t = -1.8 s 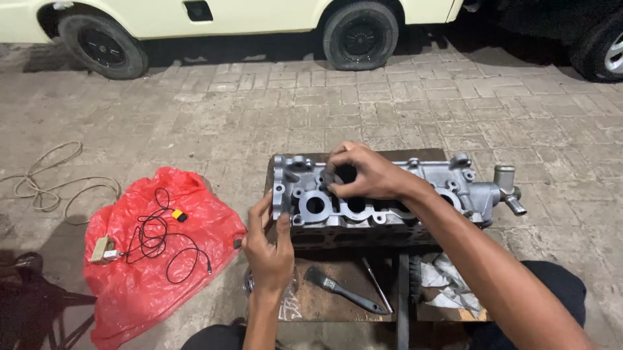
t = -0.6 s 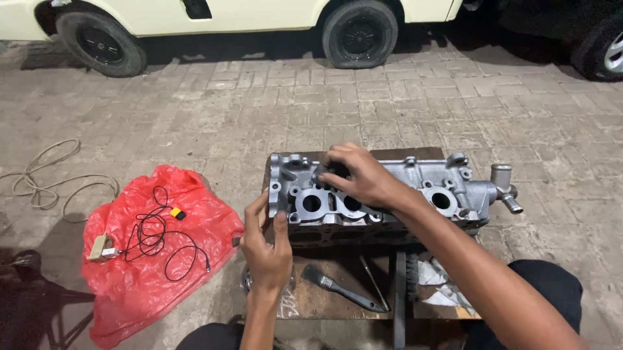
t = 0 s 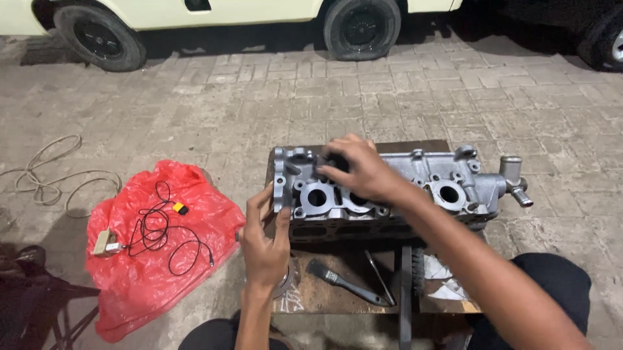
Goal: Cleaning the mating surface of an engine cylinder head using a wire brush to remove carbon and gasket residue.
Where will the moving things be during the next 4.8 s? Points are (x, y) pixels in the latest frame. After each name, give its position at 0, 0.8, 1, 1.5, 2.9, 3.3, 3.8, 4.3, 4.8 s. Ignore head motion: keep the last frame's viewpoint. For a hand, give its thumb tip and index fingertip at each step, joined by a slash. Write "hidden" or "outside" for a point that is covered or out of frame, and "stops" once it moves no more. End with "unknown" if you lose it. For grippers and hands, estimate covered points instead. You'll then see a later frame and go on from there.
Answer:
small dark piece of sandpaper: (320, 162) (327, 170) (315, 160) (320, 168) (316, 171) (320, 182) (321, 176) (332, 179) (405, 166)
right hand: (322, 174)/(323, 168) (329, 182)/(332, 174) (314, 168)/(322, 163) (324, 175)/(333, 174) (318, 181)/(322, 175) (322, 195)/(324, 182) (323, 184)/(329, 174) (333, 187)/(338, 183) (401, 179)/(400, 152)

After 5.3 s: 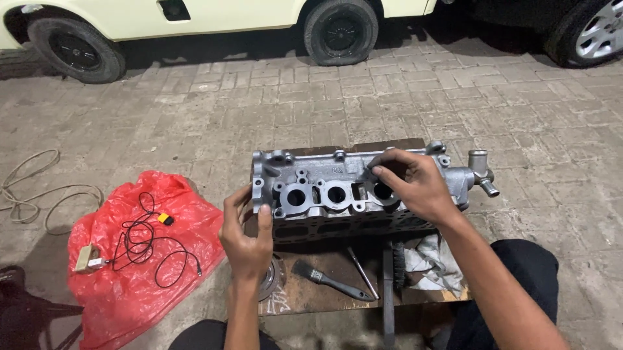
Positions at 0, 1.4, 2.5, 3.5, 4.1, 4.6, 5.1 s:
dark-handled wire brush: (389, 284) (389, 284) (403, 285) (314, 196) (342, 231) (339, 206) (319, 173)
small dark piece of sandpaper: (370, 173) hidden (334, 264) stops
left hand: (267, 205)/(252, 189) (287, 211)/(254, 188) (250, 215)/(257, 183) (263, 191)/(254, 186) (263, 189)/(255, 184) (264, 195)/(255, 188) (264, 189)/(256, 188)
right hand: (374, 171)/(369, 164) (352, 266)/(349, 265) (411, 331)/(414, 286) (321, 234)/(311, 182) (356, 288)/(347, 220) (344, 252)/(341, 190) (324, 212)/(314, 173)

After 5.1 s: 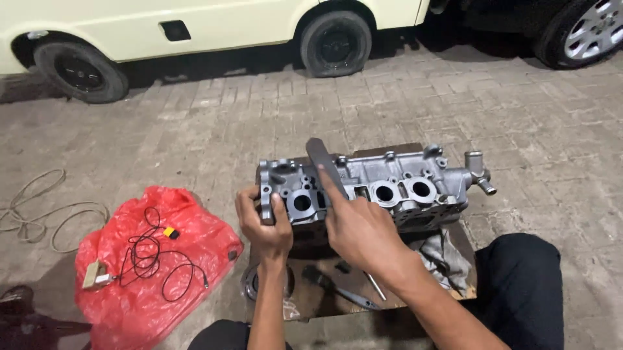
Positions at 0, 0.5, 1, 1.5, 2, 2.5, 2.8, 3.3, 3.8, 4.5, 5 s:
dark-handled wire brush: (329, 175) (339, 193) (342, 219) (343, 200) (330, 177) (332, 188) (330, 175) (329, 194) (339, 220) (339, 195) (348, 232)
right hand: (334, 213)/(322, 176) (346, 243)/(341, 181) (360, 278)/(350, 220) (355, 248)/(352, 192) (333, 218)/(324, 178) (340, 234)/(336, 177) (335, 223)/(334, 166) (335, 242)/(337, 184) (350, 280)/(353, 215) (342, 250)/(349, 186) (349, 297)/(357, 233)

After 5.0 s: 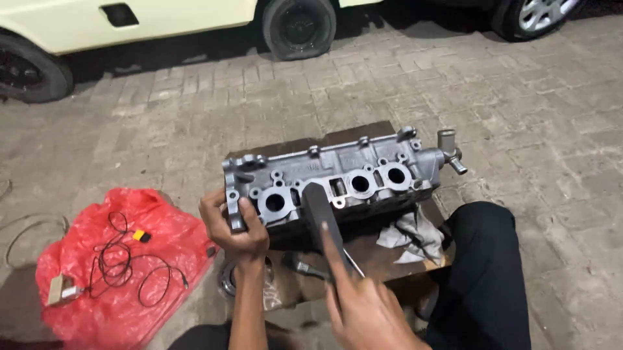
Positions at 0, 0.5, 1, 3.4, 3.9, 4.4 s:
dark-handled wire brush: (324, 228) (320, 208) (304, 177) hidden hidden (383, 247)
right hand: (333, 293)/(334, 227) (328, 261)/(330, 199) (310, 228)/(315, 168) unknown

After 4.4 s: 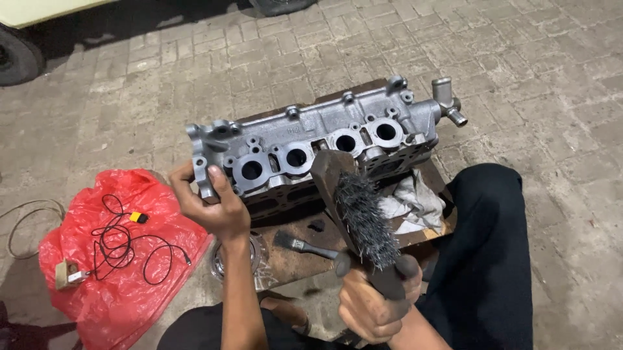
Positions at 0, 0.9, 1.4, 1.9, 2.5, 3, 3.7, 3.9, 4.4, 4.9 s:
dark-handled wire brush: (361, 218) (309, 150) (319, 113) (299, 125) (299, 156) (342, 109) (334, 125) (283, 148) (293, 142) (347, 114)
left hand: (212, 163)/(205, 163) (216, 165)/(206, 160) (215, 159)/(206, 160) (218, 162)/(209, 162) (219, 165)/(209, 161) (219, 166)/(207, 160) (212, 173)/(203, 159) (195, 191)/(205, 156) (191, 188)/(212, 160) (183, 180)/(208, 162)
right hand: (375, 288)/(308, 308) (341, 175)/(325, 112) (349, 110)/(332, 79) (290, 89)/(292, 87) (291, 124)/(300, 115) (370, 120)/(336, 84) (367, 124)/(318, 122) (328, 138)/(268, 141) (328, 147)/(290, 137) (375, 124)/(343, 112)

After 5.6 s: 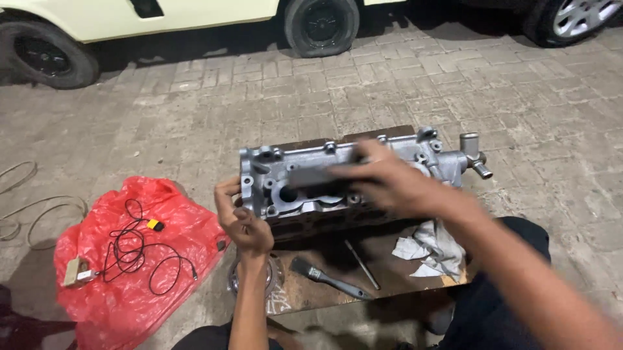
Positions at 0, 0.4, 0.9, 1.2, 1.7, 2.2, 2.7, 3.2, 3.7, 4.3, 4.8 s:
dark-handled wire brush: (331, 176) (321, 173) (351, 171) (324, 153) (356, 175) (374, 209) (365, 208) (341, 181) (327, 164) (371, 211) (333, 184)
left hand: (231, 203)/(249, 186) (225, 202)/(247, 187) (225, 204)/(243, 186) (255, 191)/(245, 187) (252, 187)/(244, 184) (254, 187)/(247, 182) (254, 187)/(246, 182) (255, 189)/(249, 183) (256, 184)/(247, 186) (255, 189)/(249, 183) (255, 192)/(246, 183)
right hand: (356, 187)/(329, 174) (345, 185)/(320, 170) (361, 194)/(347, 163) (332, 177)/(322, 148) (364, 203)/(356, 169) (389, 237)/(377, 187) (380, 236)/(369, 183) (358, 208)/(344, 161) (335, 193)/(323, 155) (381, 243)/(372, 190) (343, 213)/(334, 160)

